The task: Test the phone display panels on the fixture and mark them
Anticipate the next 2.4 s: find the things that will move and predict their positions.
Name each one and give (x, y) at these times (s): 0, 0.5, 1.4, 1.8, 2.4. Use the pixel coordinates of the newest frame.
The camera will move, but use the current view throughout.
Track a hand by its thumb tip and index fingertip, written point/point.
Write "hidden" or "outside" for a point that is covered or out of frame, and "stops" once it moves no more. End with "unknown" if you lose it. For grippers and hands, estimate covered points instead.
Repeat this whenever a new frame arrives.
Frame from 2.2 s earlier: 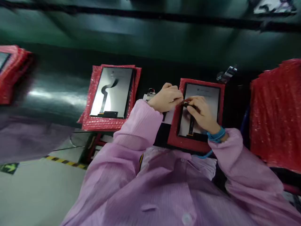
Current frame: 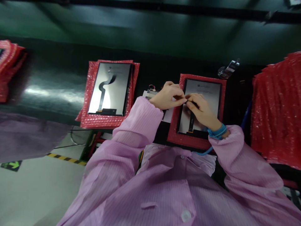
left hand: (185, 100)/(180, 103) (161, 88)/(165, 88) (157, 117)/(166, 107) (158, 115)/(146, 100) (183, 133)/(185, 121)
right hand: (186, 102)/(187, 107) (193, 97)/(187, 97) (220, 100)/(220, 95) (214, 132)/(217, 123) (214, 131)/(217, 122)

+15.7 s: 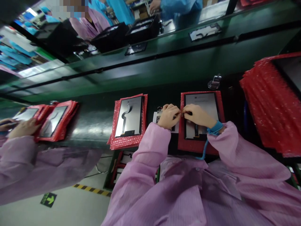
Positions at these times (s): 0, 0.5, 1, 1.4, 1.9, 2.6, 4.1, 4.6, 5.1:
display panel with black flex cable: (201, 116) (201, 116) (201, 116) (201, 116) (202, 116) (204, 110) (127, 117) stops
red bubble-wrap sleeve: (201, 122) (201, 122) (201, 122) (201, 122) (201, 122) (203, 116) (127, 122) stops
orange ribbon cable: (181, 112) (181, 112) (179, 113) (169, 98) stops
left hand: (179, 113)/(179, 117) (179, 113)/(179, 117) (179, 113)/(178, 117) (173, 114)/(162, 102) (192, 139)/(186, 122) (188, 126)/(184, 120) (113, 136)/(114, 132) (111, 136)/(115, 132) (112, 130)/(116, 127)
right hand: (184, 115)/(182, 117) (183, 114)/(184, 117) (181, 114)/(183, 117) (203, 94)/(200, 96) (219, 90)/(216, 90) (222, 77)/(234, 76) (211, 88)/(222, 71) (135, 148)/(135, 128) unknown

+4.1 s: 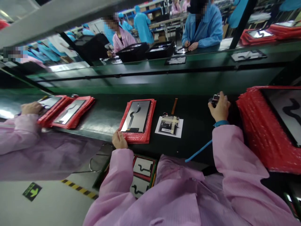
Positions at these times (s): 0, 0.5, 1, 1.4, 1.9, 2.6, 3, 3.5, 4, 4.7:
display panel with black flex cable: (287, 112) (287, 112) (287, 112) (287, 112) (287, 112) (248, 122) (204, 132) stops
red bubble-wrap sleeve: (280, 119) (280, 119) (280, 119) (280, 119) (280, 119) (254, 131) (202, 136) stops
blue marker pen: (239, 133) (239, 133) (239, 133) (239, 133) (239, 133) (239, 133) (239, 133) (241, 131) (229, 163) (221, 148)
left hand: (119, 132)/(120, 128) (118, 131)/(121, 129) (119, 126)/(123, 125) (116, 135)/(116, 133) (218, 138)/(219, 137) (233, 134)/(224, 126) (197, 139)/(193, 134) (190, 141)/(188, 133) (213, 170)/(207, 173) (191, 145)/(192, 145)
right hand: (211, 103)/(221, 91) (138, 145)/(141, 127) unknown

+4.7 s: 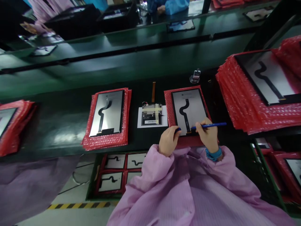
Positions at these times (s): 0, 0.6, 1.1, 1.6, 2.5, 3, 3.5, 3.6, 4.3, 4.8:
blue marker pen: (208, 126) (232, 130) outside outside (229, 145) (214, 145) (217, 146) (218, 147) (218, 100) (221, 97)
small blue pen cap: (178, 130) (177, 130) (175, 131) (175, 131) (193, 156) hidden hidden hidden hidden hidden
left hand: (180, 131)/(180, 130) (179, 131)/(179, 130) (178, 131)/(177, 129) (179, 131)/(176, 129) (196, 158)/(200, 157) (196, 155)/(194, 135) (197, 152)/(190, 129) (197, 152)/(192, 130) (186, 142)/(184, 132) (175, 135)/(180, 126)
right hand: (196, 122)/(201, 130) (218, 122)/(216, 125) outside (294, 84)/outside (208, 140)/(208, 151) (194, 145)/(182, 138) (206, 143)/(184, 145) (202, 144)/(182, 147) (218, 105)/(220, 102) (202, 135)/(200, 122)

